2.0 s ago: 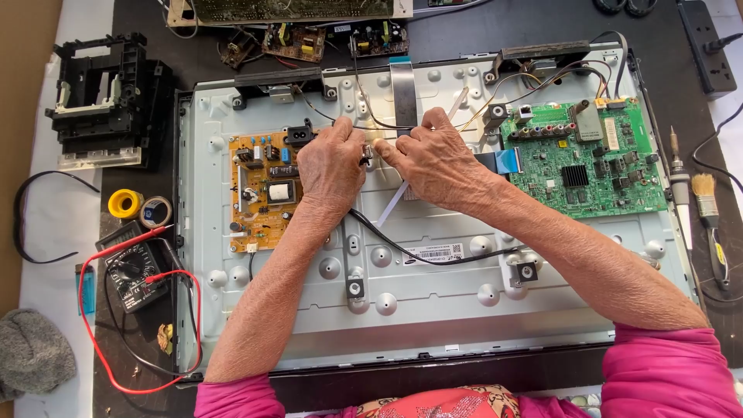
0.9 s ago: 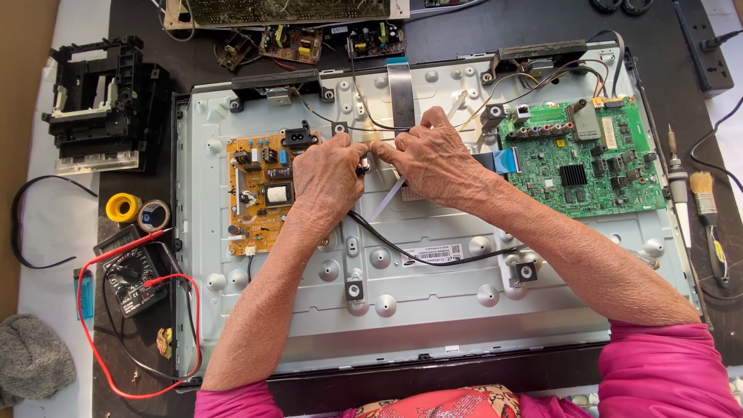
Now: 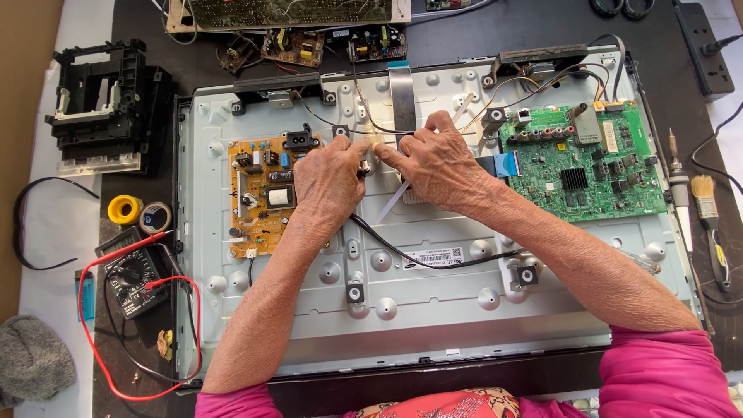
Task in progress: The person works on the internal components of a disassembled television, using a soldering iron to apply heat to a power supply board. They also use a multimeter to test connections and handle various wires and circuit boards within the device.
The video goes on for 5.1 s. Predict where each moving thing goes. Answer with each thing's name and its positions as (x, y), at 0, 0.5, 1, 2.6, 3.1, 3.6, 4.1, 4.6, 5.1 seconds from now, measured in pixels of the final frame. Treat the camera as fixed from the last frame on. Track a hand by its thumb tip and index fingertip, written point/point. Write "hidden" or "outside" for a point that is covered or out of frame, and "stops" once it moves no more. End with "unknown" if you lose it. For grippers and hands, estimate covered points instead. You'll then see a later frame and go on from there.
yellow lighter: (363, 170) (365, 173) (344, 149) (68, 386) (32, 386) (45, 347) (61, 293) (65, 287) (65, 282)
translucent hot glue stick: (405, 187) (406, 186) (443, 175) (616, 168) (615, 177) (614, 186) (613, 195) stops
left hand: (356, 176)/(364, 150) (356, 177)/(363, 153) (358, 142)/(362, 124) (86, 367)/(71, 360) (36, 388)/(21, 375) (47, 355)/(41, 340) (54, 305)/(51, 290) (49, 302)/(58, 290) (57, 297)/(59, 279)
right hand: (405, 158)/(374, 143) (407, 157)/(374, 140) (426, 137)/(410, 125) (646, 235)/(632, 248) unknown

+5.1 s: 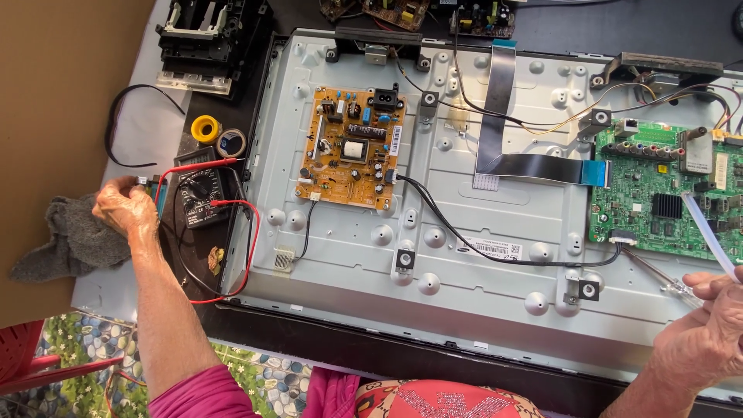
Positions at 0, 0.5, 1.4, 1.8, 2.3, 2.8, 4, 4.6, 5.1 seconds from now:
translucent hot glue stick: (709, 237) (701, 233) (740, 287) (528, 354) (477, 341) (194, 292) (147, 181) (151, 175) (152, 166)
left hand: (132, 195)/(137, 179) (140, 189)/(133, 182) (174, 203)/(175, 192) (496, 344)/(519, 308) (469, 330)/(482, 324) (210, 301)/(238, 285) (144, 201)/(138, 193) (146, 200)/(145, 201) (147, 220)/(154, 204)
right hand: (742, 285)/(737, 268) (731, 278)/(707, 279) outside (533, 382)/(539, 375) (485, 366)/(479, 355) (496, 332)/(495, 326) (511, 308)/(510, 304) (509, 300)/(512, 301) (519, 295)/(521, 294)

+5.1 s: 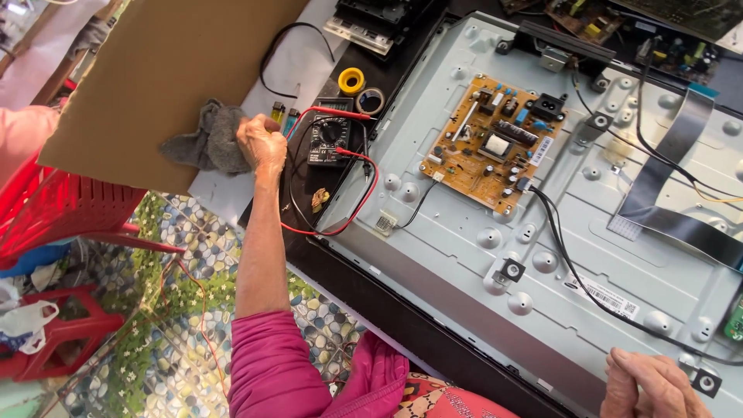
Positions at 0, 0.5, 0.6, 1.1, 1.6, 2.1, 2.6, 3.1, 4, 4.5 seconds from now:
left hand: (268, 143)/(278, 132) (264, 131)/(272, 120) (264, 126)/(269, 111) (554, 256)/(575, 247) (629, 327)/(640, 324) (628, 382)/(655, 371) (640, 382)/(660, 370) (659, 394)/(677, 385) (648, 378)/(669, 369) (603, 352)/(617, 341)
right hand: (615, 351)/(620, 351) (623, 346)/(625, 349) (624, 346)/(625, 347) (637, 357)/(643, 365) (635, 363)/(631, 362) (624, 374)/(624, 372) (630, 375)/(630, 374) (630, 391)/(630, 382) (660, 399)/(651, 378) outside

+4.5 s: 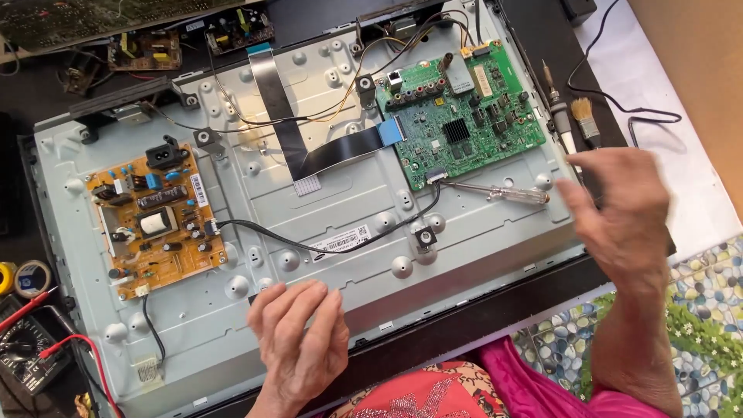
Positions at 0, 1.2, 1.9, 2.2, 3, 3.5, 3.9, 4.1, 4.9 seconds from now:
clear-handled tester screwdriver: (499, 192) (459, 278) (397, 314) (451, 292) (654, 163) (645, 149) (583, 63) (564, 60) (553, 65)
left hand: (337, 314)/(336, 297) (401, 315)/(394, 285) (370, 291)/(390, 304) (402, 328)/(413, 318) (301, 319)/(302, 310) (296, 321)/(294, 314) (299, 320)/(299, 313) (296, 323)/(293, 314) (299, 321)/(299, 311)
right hand: (563, 178)/(572, 157) (455, 279)/(454, 268) (412, 337)/(408, 323) (467, 302)/(466, 298) (652, 188)/(660, 175) (647, 166)/(647, 154) (589, 85)/(584, 65) (566, 88)/(559, 66) (574, 152)/(577, 150)

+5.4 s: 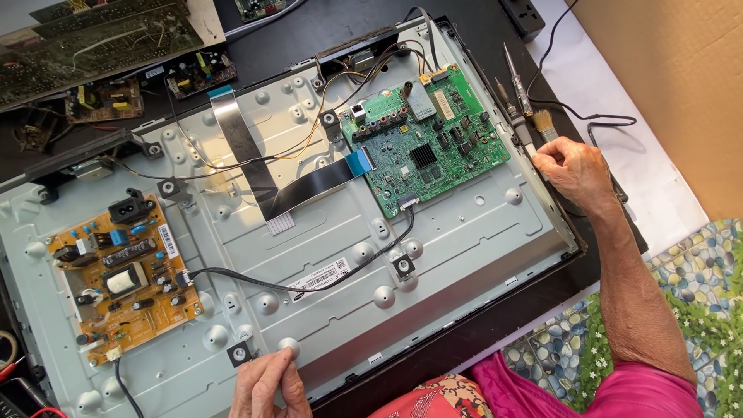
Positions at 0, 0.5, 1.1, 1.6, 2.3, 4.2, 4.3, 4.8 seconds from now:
white and grey soldering iron: (525, 138) (528, 140) (444, 284) (374, 300) (408, 303) (227, 358) (285, 345) (323, 333)
left hand: (287, 359)/(287, 350) (288, 360)/(287, 351) (376, 362)/(362, 294) (318, 321)/(351, 293) (341, 331)/(370, 295) (184, 395)/(236, 348) (242, 355)/(251, 351) (272, 351)/(296, 323)
right hand: (540, 160)/(539, 163) (528, 163)/(543, 157) (475, 280)/(497, 289) (449, 335)/(444, 319) (487, 186)/(487, 169) (498, 258)/(486, 243) (454, 319)/(420, 274) (355, 337)/(327, 308)

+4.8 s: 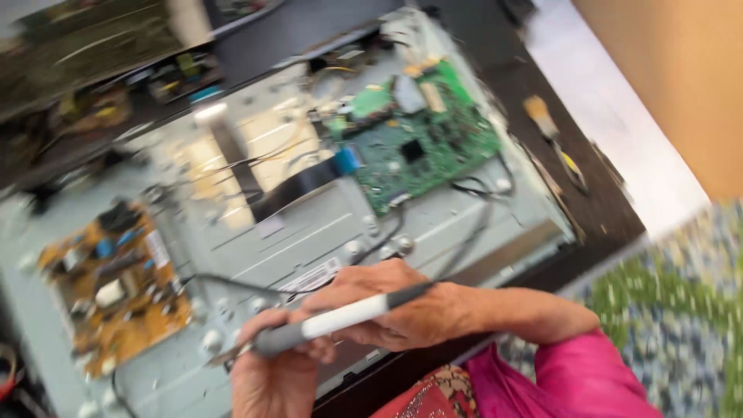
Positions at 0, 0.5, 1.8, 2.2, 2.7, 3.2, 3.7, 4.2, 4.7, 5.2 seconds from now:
white and grey soldering iron: (309, 329) (265, 319) (314, 187) (171, 61) (168, 168) (168, 154) (168, 162) (158, 209) (160, 223) (173, 236)
left hand: (257, 347)/(283, 318) (205, 353)/(240, 315) (302, 342)/(324, 310) (231, 310)/(220, 294) (160, 278)/(128, 266) (147, 282)/(126, 263) (142, 283)/(125, 263) stops
right hand: (340, 334)/(312, 304) (578, 182)/(578, 178) (295, 203)/(271, 184) (110, 62)/(128, 82) (122, 196)/(114, 169) (128, 180)/(127, 168) (136, 185)/(139, 177) (123, 222)/(119, 211) (126, 234)/(112, 227) (143, 242)/(123, 232)

